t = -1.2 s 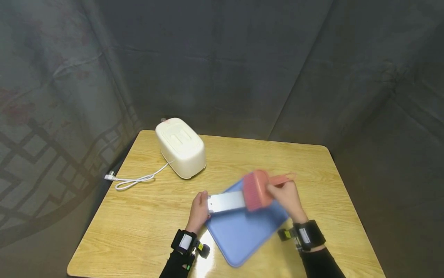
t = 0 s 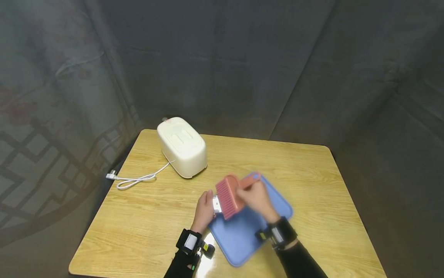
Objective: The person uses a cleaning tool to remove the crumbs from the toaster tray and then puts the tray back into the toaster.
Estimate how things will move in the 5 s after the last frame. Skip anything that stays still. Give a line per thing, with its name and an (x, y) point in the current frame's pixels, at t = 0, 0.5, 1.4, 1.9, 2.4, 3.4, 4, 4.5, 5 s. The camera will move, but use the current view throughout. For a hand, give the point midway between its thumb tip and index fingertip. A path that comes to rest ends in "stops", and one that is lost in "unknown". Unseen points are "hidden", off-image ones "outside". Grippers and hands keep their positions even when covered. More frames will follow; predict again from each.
pink hand brush: (234, 195) (234, 194) (238, 195) (245, 194) (250, 193) (257, 193) stops
metal toaster crumb tray: (217, 204) (218, 204) (219, 204) (224, 202) (228, 203) stops
right hand: (241, 190) (239, 184) (240, 183) (247, 183) (255, 183) (263, 181) stops

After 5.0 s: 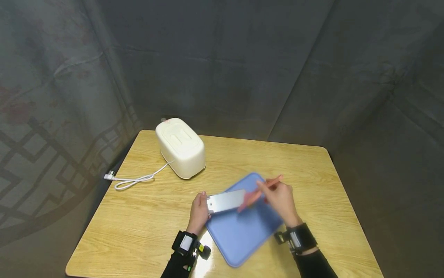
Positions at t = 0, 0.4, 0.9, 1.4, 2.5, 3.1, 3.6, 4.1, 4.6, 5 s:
pink hand brush: (255, 196) (254, 197) (255, 197) (256, 196) (244, 193) (232, 196) (232, 199) (234, 200) (240, 197) (245, 197)
metal toaster crumb tray: (227, 202) (227, 201) (227, 201) (227, 200) (225, 203) (217, 206) (217, 208) (217, 206) (223, 204) (225, 204)
right hand: (264, 182) (264, 186) (265, 188) (267, 188) (249, 187) (235, 190) (233, 193) (235, 194) (242, 190) (248, 190)

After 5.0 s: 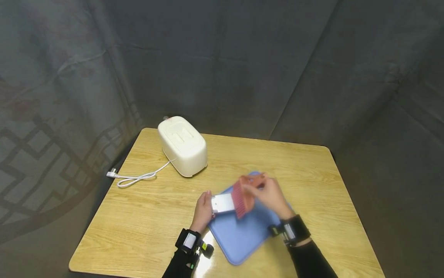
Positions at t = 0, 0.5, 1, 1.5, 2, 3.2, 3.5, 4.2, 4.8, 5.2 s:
pink hand brush: (246, 195) (251, 195) (254, 195) (255, 195) (258, 194) (263, 192) (265, 192) (245, 192) (234, 195) (235, 197)
right hand: (250, 189) (254, 186) (258, 185) (262, 185) (264, 183) (270, 182) (272, 181) (251, 181) (238, 187) (239, 190)

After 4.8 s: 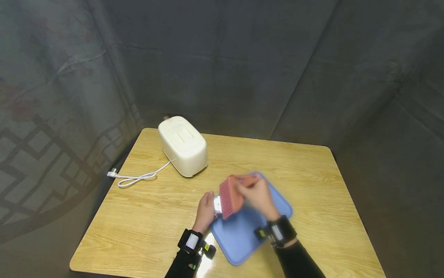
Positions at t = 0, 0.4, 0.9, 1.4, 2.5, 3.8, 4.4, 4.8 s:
pink hand brush: (234, 195) (235, 197) (239, 197) (247, 196) (261, 195) (265, 199) (268, 199) (253, 192)
metal toaster crumb tray: (218, 205) (218, 205) (220, 204) (225, 203) (229, 203) stops
right hand: (239, 187) (239, 190) (243, 185) (253, 186) (269, 184) (272, 186) (275, 186) (262, 182)

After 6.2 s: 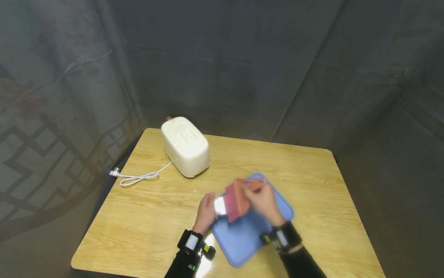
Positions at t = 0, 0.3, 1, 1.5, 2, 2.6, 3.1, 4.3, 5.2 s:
pink hand brush: (241, 199) (247, 199) (259, 197) (266, 196) (267, 198) (268, 200) (271, 200) (271, 200) (285, 191)
metal toaster crumb tray: (221, 205) (225, 206) (231, 205) (231, 205) (231, 204) (232, 204) (230, 203) stops
right hand: (246, 191) (254, 191) (267, 188) (274, 188) (275, 185) (277, 187) (278, 188) (278, 188) (292, 181)

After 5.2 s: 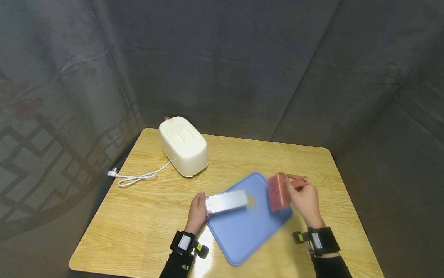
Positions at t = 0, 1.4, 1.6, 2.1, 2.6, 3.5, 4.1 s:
pink hand brush: (283, 190) (314, 198) (315, 201) (314, 206) (312, 206) (315, 208) (315, 208)
metal toaster crumb tray: (226, 202) (225, 202) (225, 201) (226, 200) (224, 200) (225, 190) (227, 185)
left hand: (207, 198) (206, 198) (206, 198) (206, 197) (205, 197) (211, 198) (222, 201)
right hand: (291, 181) (319, 205) (320, 211) (320, 218) (317, 216) (248, 203) (234, 204)

